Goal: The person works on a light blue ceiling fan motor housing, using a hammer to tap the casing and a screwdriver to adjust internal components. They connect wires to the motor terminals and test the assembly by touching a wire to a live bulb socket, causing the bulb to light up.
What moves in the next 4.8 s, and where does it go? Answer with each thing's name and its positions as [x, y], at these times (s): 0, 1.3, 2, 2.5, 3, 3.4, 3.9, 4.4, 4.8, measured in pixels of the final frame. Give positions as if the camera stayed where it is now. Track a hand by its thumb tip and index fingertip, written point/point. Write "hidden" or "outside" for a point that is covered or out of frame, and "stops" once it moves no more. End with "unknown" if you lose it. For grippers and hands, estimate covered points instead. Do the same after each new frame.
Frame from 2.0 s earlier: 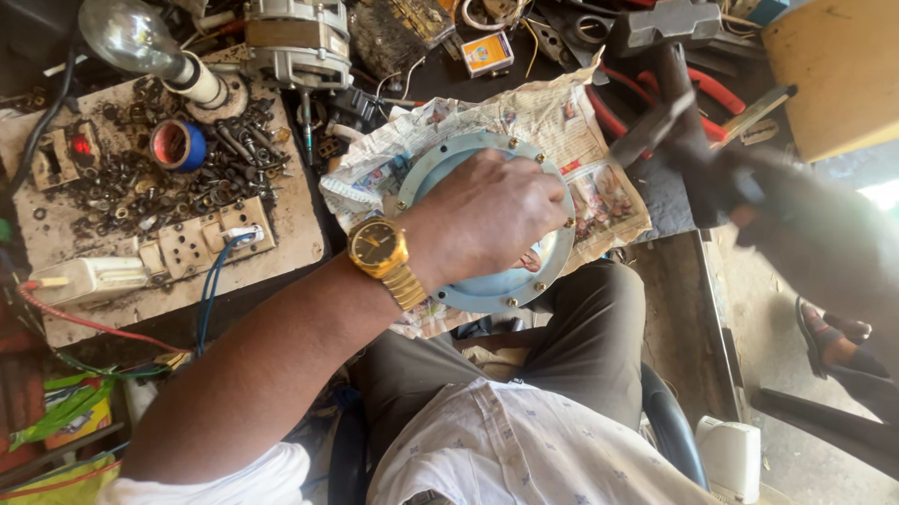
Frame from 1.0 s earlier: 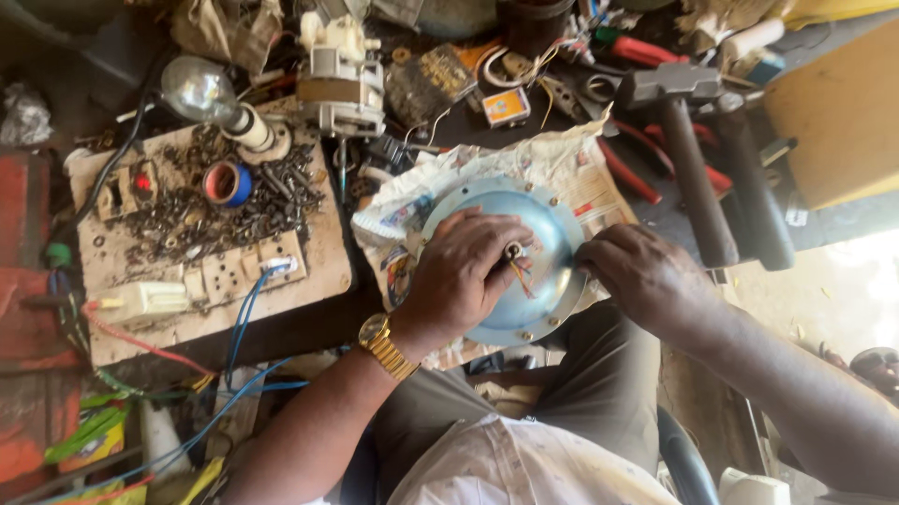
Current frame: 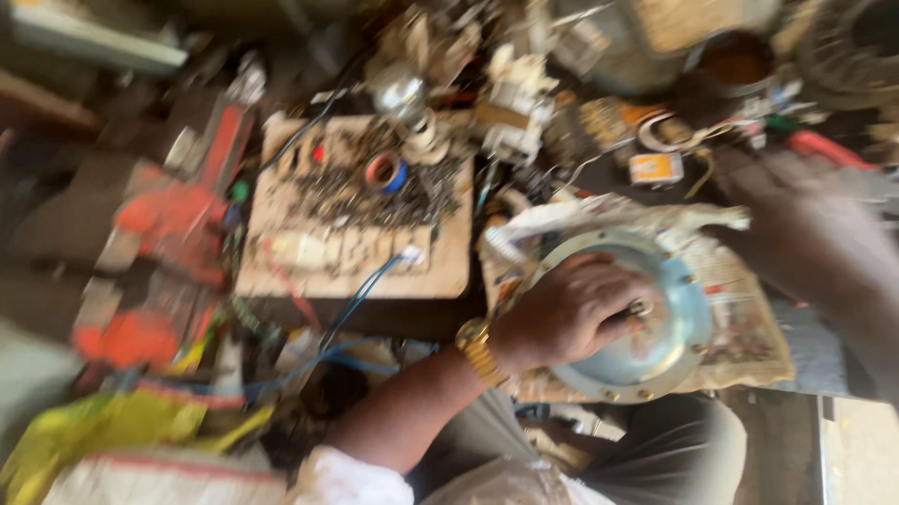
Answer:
red-handled screwdriver: hidden outside [811, 357] [819, 359] [819, 350] [802, 365] [783, 352] [769, 366] [784, 372]
small metal screw: hidden hidden hidden hidden hidden [694, 371] [681, 372] [692, 346] [683, 349]
left hand: [642, 334]/[653, 294] [670, 339]/[683, 272] [734, 355]/[745, 347] [728, 349]/[741, 348] [752, 373]/[746, 338] [634, 329]/[652, 298] [641, 327]/[661, 301] [668, 334]/[658, 314] [670, 347]/[652, 328]
right hand: [720, 234]/[723, 173] [857, 267]/[897, 221] [780, 367]/[875, 366] [799, 366]/[889, 362] [783, 341]/outside [833, 371]/outside [808, 352]/[855, 327] [880, 429]/[802, 370] [855, 393]/[857, 383]

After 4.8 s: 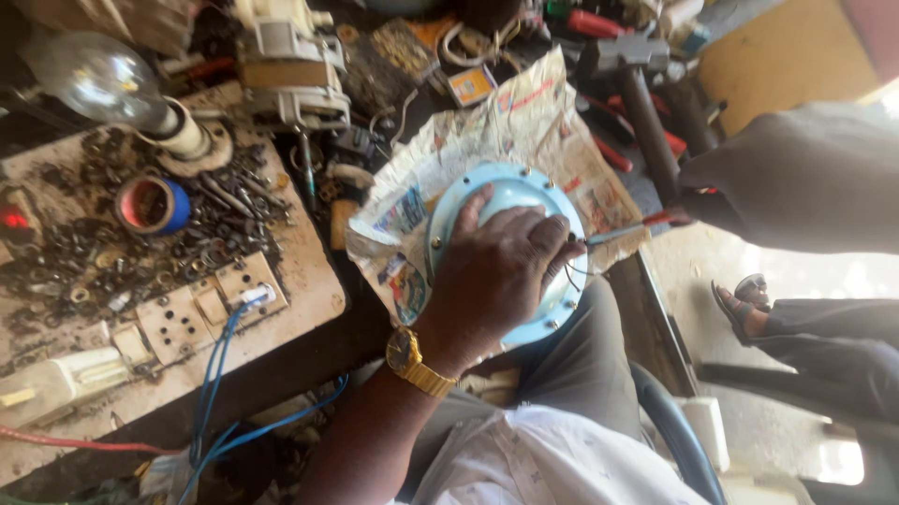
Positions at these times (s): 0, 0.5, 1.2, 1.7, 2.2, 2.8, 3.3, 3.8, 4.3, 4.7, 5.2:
light blue fan motor housing: [508, 252] [510, 249] [515, 246] [512, 244] [524, 240] [516, 237] [515, 242] [512, 255] stops
red-handled screwdriver: [653, 220] [660, 215] [628, 261] [663, 50] [639, 45] stops
left hand: [581, 251]/[555, 240] [578, 248]/[554, 233] [567, 250]/[545, 233] [550, 246]/[540, 216] [546, 244]/[540, 207] [545, 240]/[534, 203] [536, 254]/[523, 217] [534, 242]/[519, 209] stops
right hand: [717, 215]/[711, 205] [706, 233]/[705, 212] [701, 269]/[656, 253] [662, 200]/[640, 168] [543, 149]/[532, 130] [494, 107]/[472, 84] [516, 50]/[502, 31] [595, 287]/[598, 274] [584, 295]/[577, 285] [588, 294]/[573, 284] [585, 294]/[569, 278]

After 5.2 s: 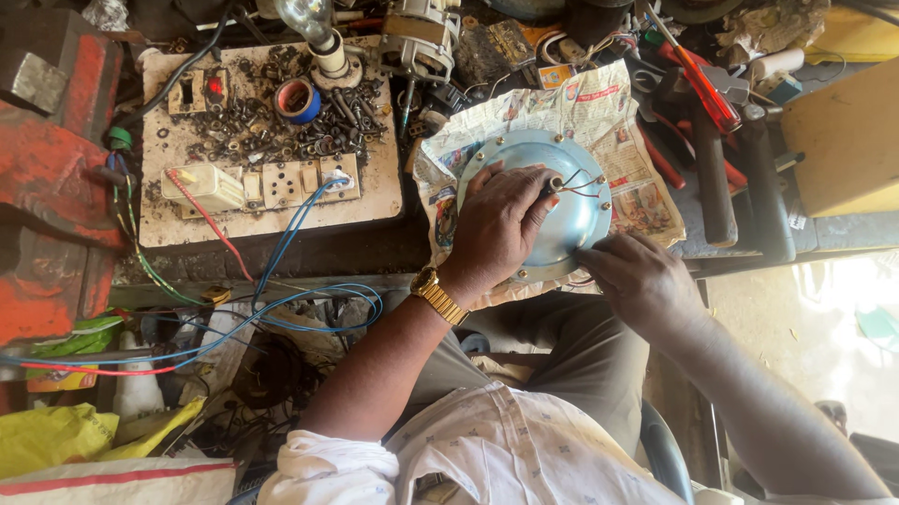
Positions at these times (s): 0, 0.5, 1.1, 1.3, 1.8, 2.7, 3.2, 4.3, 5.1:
red-handled screwdriver: [701, 84] [701, 84] [701, 84] [701, 84] [788, 151] [665, 259] [659, 262] [659, 265] [651, 255]
left hand: [552, 198]/[548, 172] [553, 197]/[547, 170] [555, 196]/[550, 170] [553, 198]/[553, 171] [570, 255]/[598, 224] [575, 260]/[604, 247] [583, 268]/[601, 246] [571, 262]/[584, 253] [546, 188]/[524, 150]
right hand: [590, 274]/[579, 253] [583, 270]/[579, 257] [583, 269]/[591, 260] [709, 135]/[738, 114] [800, 190]/[837, 145] [656, 266]/[714, 232] [625, 260]/[705, 220] [665, 260]/[708, 207] [667, 258]/[690, 228]

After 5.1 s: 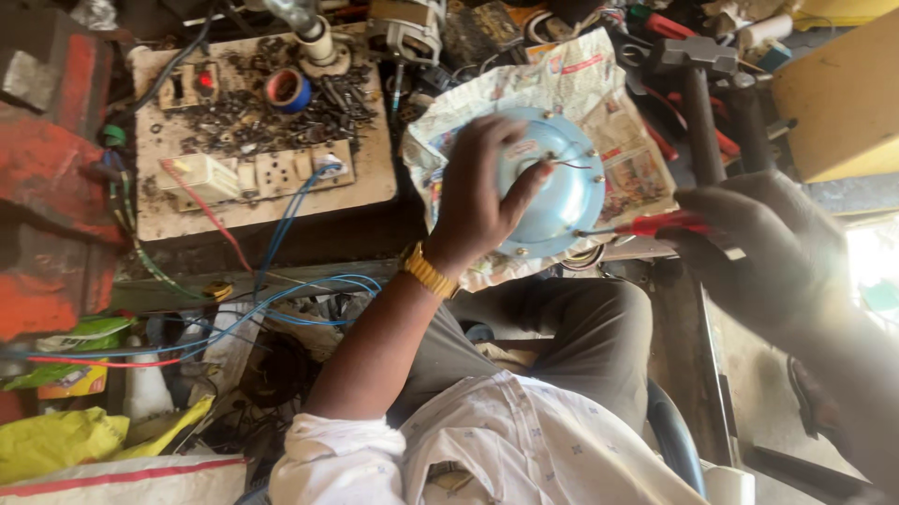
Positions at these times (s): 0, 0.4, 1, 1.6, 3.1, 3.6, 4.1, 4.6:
light blue fan motor housing: [527, 182] [531, 183] [532, 183] [531, 181] [517, 167] [519, 164] [528, 170] [518, 195]
red-handled screwdriver: [653, 226] [630, 221] [611, 223] [624, 222] [644, 74] stops
small metal screw: [577, 233] [579, 229] [578, 229] [580, 228] [566, 206] hidden hidden hidden
left hand: [546, 168]/[522, 132] [564, 174]/[559, 151] [574, 176]/[563, 154] [573, 176]/[564, 155] [532, 163]/[520, 149] [535, 164]/[521, 147] [536, 176]/[528, 138] [531, 184]/[514, 151]
right hand: [669, 229]/[690, 196] [699, 239]/[658, 217] [680, 220]/[673, 216] [676, 229]/[663, 226] [582, 162]/[574, 136] [594, 109]/[588, 92] [642, 75]/[641, 61] [597, 248]/[596, 229]

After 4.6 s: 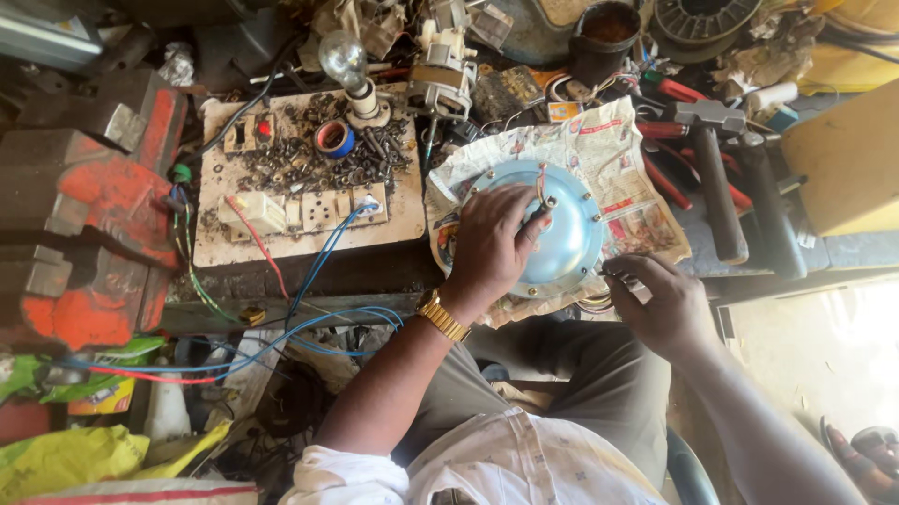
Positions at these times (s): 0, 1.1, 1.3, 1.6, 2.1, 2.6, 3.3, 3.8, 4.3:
red-handled screwdriver: [657, 129] [657, 129] [657, 129] [657, 129] [657, 129] [657, 129] [657, 129] [657, 129] [676, 131]
small metal screw: [601, 271] hidden hidden hidden hidden hidden hidden [583, 269] [583, 269]
left hand: [548, 219]/[533, 189] [554, 217]/[544, 192] [552, 216]/[543, 190] [552, 216]/[541, 190] [551, 215]/[541, 191] [552, 218]/[542, 192] [552, 217]/[543, 190] [551, 217]/[544, 193] [567, 246]/[568, 217]
right hand: [611, 281]/[610, 263] [597, 279]/[585, 268] [596, 277]/[587, 265] [590, 277]/[587, 266] [602, 282]/[583, 270] [607, 280]/[589, 272] [592, 279]/[587, 265] [644, 179]/[663, 156] [689, 145]/[704, 127]

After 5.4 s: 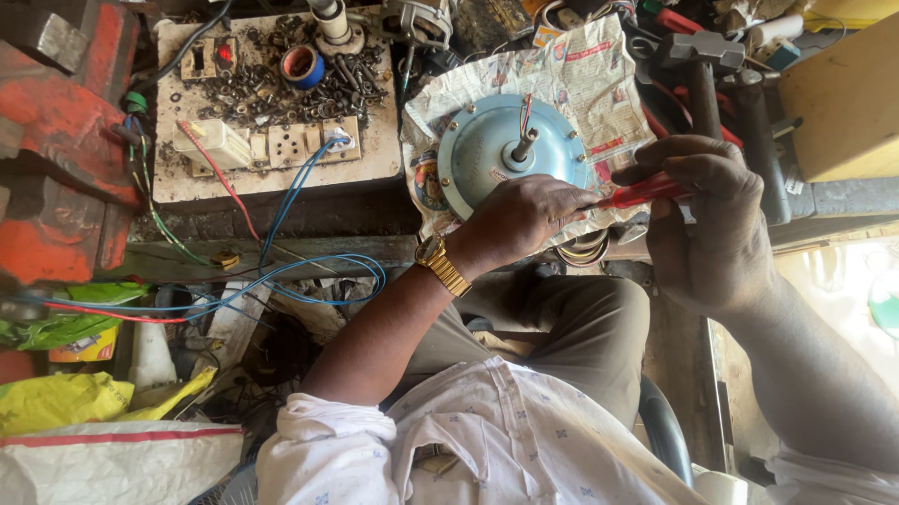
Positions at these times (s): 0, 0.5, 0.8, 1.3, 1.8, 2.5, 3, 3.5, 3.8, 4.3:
red-handled screwdriver: [646, 189] [645, 193] [646, 183] [648, 186] [637, 172] [631, 176] [602, 173] [600, 167] [603, 166] [608, 185]
left hand: [581, 219]/[593, 198] [580, 218]/[594, 199] [572, 212]/[595, 189] [552, 174]/[547, 147] [543, 146]/[540, 105] [548, 154]/[544, 114] [561, 155]/[549, 126] [540, 161]/[537, 126] [545, 157]/[524, 133] [548, 167]/[551, 140]
right hand: [667, 197]/[681, 163] [662, 198]/[674, 163] [636, 188]/[679, 137] [641, 190]/[687, 131] [672, 187]/[687, 129] [662, 179]/[683, 120] [664, 179]/[674, 140] [658, 171]/[681, 146] [666, 168]/[686, 146] [665, 206]/[650, 187]

